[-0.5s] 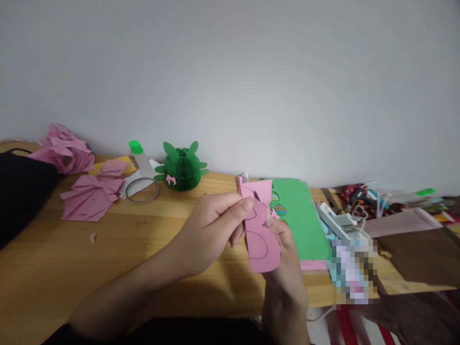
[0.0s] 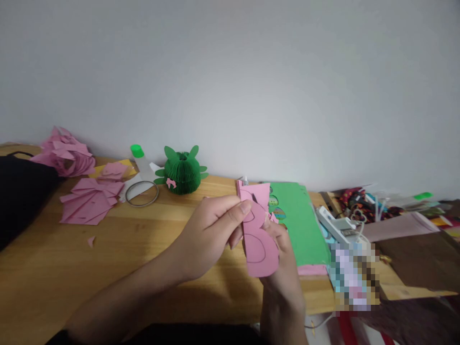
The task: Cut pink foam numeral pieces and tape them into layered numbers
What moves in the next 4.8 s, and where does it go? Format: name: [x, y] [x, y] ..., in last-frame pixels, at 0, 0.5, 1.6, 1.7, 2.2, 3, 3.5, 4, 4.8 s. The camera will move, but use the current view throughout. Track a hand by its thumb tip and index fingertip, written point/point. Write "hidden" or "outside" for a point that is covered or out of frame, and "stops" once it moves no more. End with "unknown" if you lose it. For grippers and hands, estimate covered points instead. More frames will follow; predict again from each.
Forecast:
pink B-shaped foam cutout: [257, 236] [250, 237] [245, 250] [244, 251] [238, 251] [242, 253] [245, 255] [268, 244] [274, 232]
black-bladed thread snips: [255, 199] [256, 209] [260, 222] [259, 222] [257, 224] [260, 225] [266, 229] [286, 227] [296, 220]
left hand: [250, 202]/[235, 238] [243, 200]/[230, 232] [246, 208]/[227, 239] [246, 208]/[229, 238] [242, 207]/[218, 233] [246, 211]/[224, 233] [254, 213]/[233, 233] [283, 214]/[263, 225] [295, 214]/[277, 216]
right hand: [256, 215]/[232, 246] [257, 219]/[239, 249] [259, 223]/[252, 258] [259, 223]/[252, 258] [259, 223]/[259, 260] [261, 223]/[260, 260] [269, 225]/[269, 260] [293, 221]/[291, 255] [303, 219]/[301, 246]

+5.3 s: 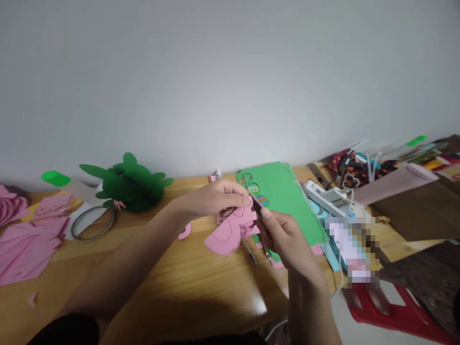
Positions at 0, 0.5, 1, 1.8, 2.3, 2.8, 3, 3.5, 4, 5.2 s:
pink B-shaped foam cutout: [230, 230] [237, 197] [135, 185] [62, 207] [52, 209] [64, 203] [55, 206] [39, 208] [30, 206] [69, 203]
black-bladed thread snips: [260, 212] [258, 203] [226, 221] [133, 241] [130, 243] [142, 240] [144, 240] [148, 242] [160, 240] [161, 254]
left hand: [253, 205]/[236, 212] [234, 178]/[227, 194] [147, 188]/[152, 210] [64, 208]/[100, 231] [60, 211]/[86, 266] [62, 209]/[110, 231] unknown
right hand: [260, 206]/[269, 235] [263, 190]/[259, 213] [226, 222]/[203, 222] [111, 242]/[142, 262] [106, 236]/[145, 268] [107, 240]/[159, 271] [122, 239]/[160, 272] [123, 245]/[162, 278] [153, 241]/[168, 283] [154, 257]/[161, 290]

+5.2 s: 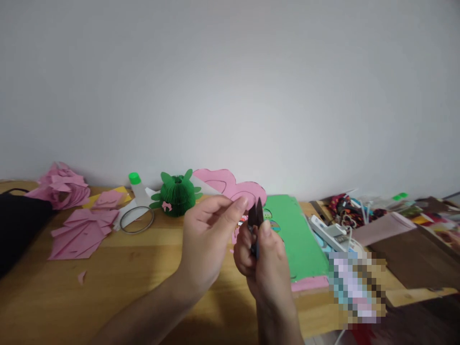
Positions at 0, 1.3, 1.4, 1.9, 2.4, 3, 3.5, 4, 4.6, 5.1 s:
pink B-shaped foam cutout: [231, 188] [241, 184] [241, 184] [247, 187] [248, 185] [251, 182] [252, 187] stops
left hand: [246, 198]/[242, 223] [250, 195]/[248, 207] [248, 196]/[247, 210] [251, 200]/[248, 212] [250, 199]/[248, 209] stops

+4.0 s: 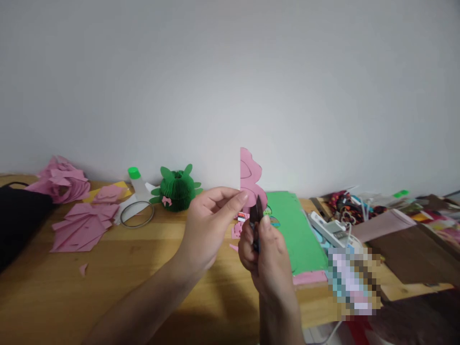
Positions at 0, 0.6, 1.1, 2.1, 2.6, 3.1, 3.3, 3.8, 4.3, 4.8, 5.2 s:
pink B-shaped foam cutout: [252, 182] [253, 181] [254, 180] [255, 183] [259, 183] [263, 186] [263, 187] [264, 189] [262, 195] [259, 203] [258, 203]
left hand: [250, 194]/[249, 201] [250, 193]/[249, 200] [251, 195]/[249, 200] [252, 197]/[251, 205] [252, 198]/[251, 205] [255, 200]/[254, 208] [256, 200]/[256, 208] [254, 201]/[253, 208] [249, 207]/[244, 213] [246, 214]/[237, 222] [247, 213]/[238, 222]
right hand: [264, 213]/[247, 243] [263, 215]/[249, 246] [263, 215]/[247, 246] [266, 216]/[249, 245] [264, 218]/[250, 249] [266, 217]/[253, 247] [266, 216]/[253, 248] [265, 218]/[254, 248] [261, 223]/[255, 254] [259, 225]/[251, 256] [257, 222]/[250, 255]

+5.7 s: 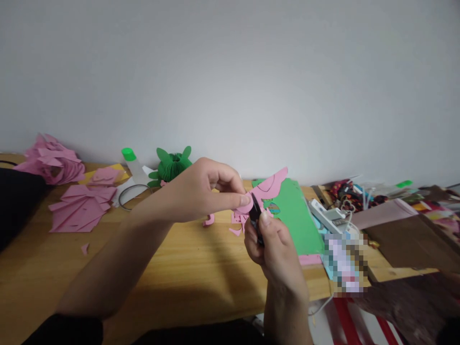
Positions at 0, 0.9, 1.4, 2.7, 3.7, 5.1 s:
pink B-shaped foam cutout: [265, 192] [267, 199] [275, 209] [276, 201] [271, 228] [234, 178]
black-bladed thread snips: [255, 218] [257, 219] [265, 223] [295, 211] [304, 251] [233, 206]
left hand: [251, 204]/[239, 210] [249, 207]/[244, 215] [259, 213]/[251, 218] [265, 205]/[262, 209] [283, 233]/[268, 233] [206, 191]/[210, 202]
right hand: [260, 211]/[251, 241] [262, 214]/[256, 246] [269, 217]/[266, 246] [281, 209]/[283, 218] [273, 263]/[287, 265] [239, 203]/[222, 235]

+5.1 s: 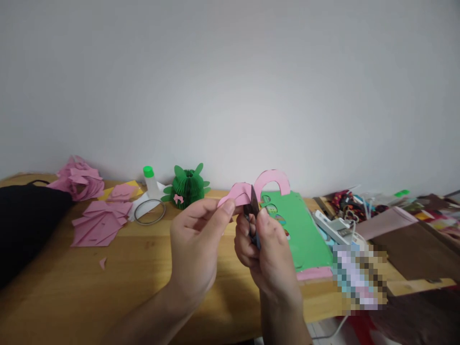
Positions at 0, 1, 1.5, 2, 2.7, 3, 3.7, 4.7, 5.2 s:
pink B-shaped foam cutout: [254, 188] [254, 193] [257, 195] [261, 198] [262, 207] [261, 208] [253, 192] [251, 193] [255, 202]
black-bladed thread snips: [253, 211] [256, 214] [257, 217] [259, 219] [258, 223] [258, 224] [255, 223] [262, 227] [263, 227]
left hand: [232, 199]/[236, 207] [235, 201]/[234, 208] [244, 200]/[239, 207] [243, 201]/[243, 210] [239, 196]/[238, 203] [241, 193]/[239, 204] [244, 193]/[242, 198] [247, 197]/[247, 201] [250, 207]/[251, 213]
right hand: [260, 207]/[245, 236] [263, 209]/[248, 241] [265, 211]/[252, 246] [267, 216]/[255, 249] [263, 219]/[257, 249] [264, 220]/[256, 251] [264, 217]/[247, 249] [268, 222]/[254, 252] [267, 222]/[259, 255]

